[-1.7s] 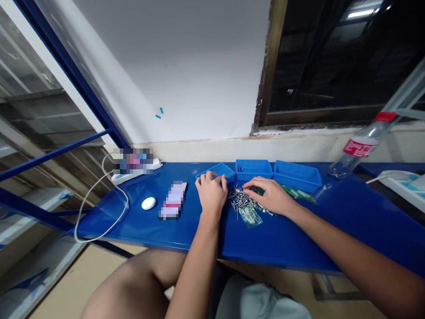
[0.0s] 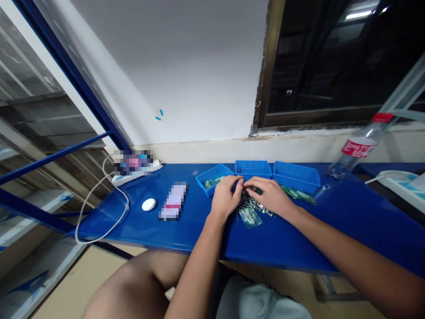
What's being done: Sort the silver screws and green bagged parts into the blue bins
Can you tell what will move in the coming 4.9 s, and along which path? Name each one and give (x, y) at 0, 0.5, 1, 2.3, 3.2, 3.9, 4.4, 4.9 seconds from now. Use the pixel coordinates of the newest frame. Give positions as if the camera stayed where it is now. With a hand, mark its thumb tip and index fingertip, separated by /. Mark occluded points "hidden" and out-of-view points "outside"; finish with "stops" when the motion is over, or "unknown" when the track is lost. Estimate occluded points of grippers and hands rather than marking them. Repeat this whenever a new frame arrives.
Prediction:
left hand: (242, 182)/(245, 180) (246, 185)/(246, 177) (250, 185)/(245, 173) (247, 183)/(240, 168) (236, 178)/(235, 171) (236, 179)/(237, 173) (238, 181)/(241, 176) (240, 183)/(243, 178)
right hand: (248, 189)/(243, 189) (252, 186)/(247, 177) (251, 186)/(248, 184) (248, 185)/(249, 188) (250, 184)/(250, 184) (253, 210)/(255, 206) (255, 204)/(254, 207) (250, 202)/(250, 203)

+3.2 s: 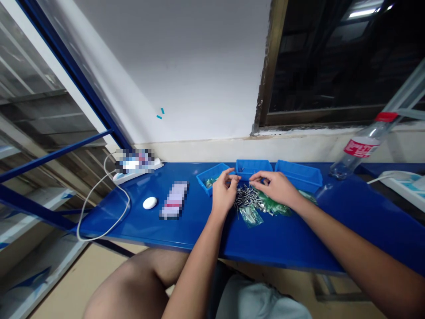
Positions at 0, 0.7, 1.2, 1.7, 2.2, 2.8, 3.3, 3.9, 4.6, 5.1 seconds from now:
small silver screw: hidden hidden hidden hidden hidden (247, 183) (248, 182) (250, 184) (256, 178) (277, 171)
left hand: (236, 177)/(236, 170) (237, 178)/(237, 172) (239, 180)/(242, 175) (241, 182)/(244, 177) (244, 185)/(247, 178) (246, 184)/(250, 180) (246, 185)/(249, 177) (251, 187)/(252, 184) (249, 187)/(249, 179) (248, 187)/(250, 185)
right hand: (251, 183)/(251, 183) (254, 209)/(255, 205) (255, 204)/(255, 206) (251, 201)/(251, 202) (254, 184)/(247, 185) (251, 185)/(249, 185) (253, 186)/(247, 179) (254, 186)/(250, 186) (260, 182)/(255, 179) (280, 172)/(277, 174)

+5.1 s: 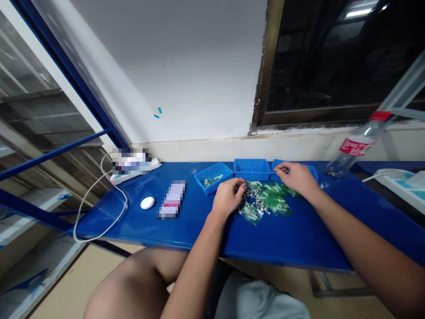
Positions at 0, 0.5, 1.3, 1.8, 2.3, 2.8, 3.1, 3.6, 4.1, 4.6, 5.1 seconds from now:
small silver screw: hidden hidden hidden hidden (246, 180) (248, 181) (247, 182) (247, 182) (246, 181) (247, 182) (266, 167)
right hand: (277, 171)/(275, 173) (273, 166)/(274, 171) (249, 193)/(246, 194) (248, 196)/(245, 197) (250, 184)/(248, 178) (252, 184)/(248, 182) (252, 184)/(247, 182) (251, 187)/(247, 182) (252, 184)/(249, 184) (250, 186)/(248, 182) (268, 170)/(265, 169)

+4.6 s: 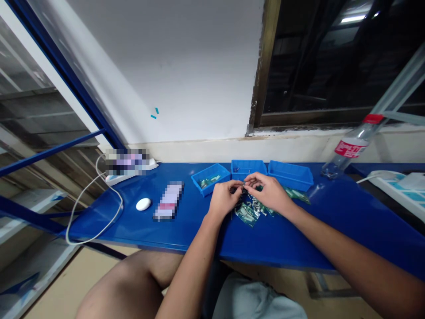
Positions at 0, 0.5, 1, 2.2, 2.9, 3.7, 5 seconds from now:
small silver screw: (244, 183) (263, 169) (274, 171) hidden hidden hidden hidden
left hand: (241, 189)/(246, 185) (244, 189)/(245, 186) (244, 190)/(244, 187) (241, 184)/(243, 180) (245, 186)/(244, 178) (243, 183)/(236, 166) (236, 182)/(240, 183)
right hand: (247, 187)/(245, 183) (264, 171)/(262, 170) (273, 170)/(277, 177) (247, 186)/(245, 184) (248, 186)/(246, 186) (249, 185)/(248, 190) (248, 188)/(249, 185)

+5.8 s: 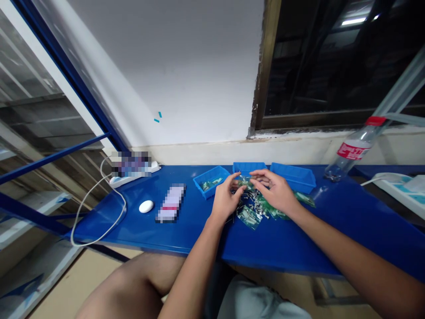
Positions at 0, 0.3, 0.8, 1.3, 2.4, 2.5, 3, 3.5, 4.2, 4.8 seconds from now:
small green parts bag: (244, 181) (243, 180) (240, 180) (245, 180) (237, 180) (232, 176) hidden hidden (216, 181) (216, 181)
left hand: (246, 188)/(243, 174) (246, 187)/(239, 173) (247, 186)/(247, 180) (247, 186)/(242, 177) (238, 184)/(242, 178) (230, 182)/(234, 174) (224, 181)/(224, 185) (242, 187)/(245, 185) (242, 188)/(246, 182) (241, 191)/(246, 188)
right hand: (252, 183)/(250, 175) (249, 186)/(248, 178) (248, 189)/(245, 180) (250, 184)/(250, 183) (251, 184)/(248, 181) (251, 183)/(248, 181) (246, 193)/(243, 192) (248, 197)/(245, 200) (252, 189)/(247, 187) (250, 191)/(247, 188)

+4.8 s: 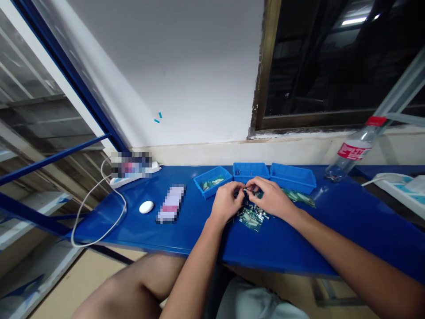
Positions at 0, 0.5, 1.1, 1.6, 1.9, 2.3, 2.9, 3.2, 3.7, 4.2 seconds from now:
small silver screw: (246, 188) (247, 186) (245, 187) (246, 186) (247, 185) (245, 186) (245, 185) (256, 177) (272, 175) hidden
left hand: (241, 192)/(246, 189) (247, 189)/(250, 189) (243, 191)/(249, 188) (243, 191)/(246, 187) (247, 189)/(247, 186) (244, 192)/(246, 188) (243, 190)/(244, 180) (244, 188)/(245, 182) (250, 197)/(249, 191) (246, 195)/(246, 192)
right hand: (249, 192)/(247, 189) (252, 188)/(247, 186) (250, 189)/(248, 189) (250, 190)/(249, 190) (251, 190)/(247, 187) (250, 189)/(246, 188) (250, 191)/(246, 187) (260, 181)/(255, 178) (274, 175)/(278, 180) (266, 175)/(263, 176)

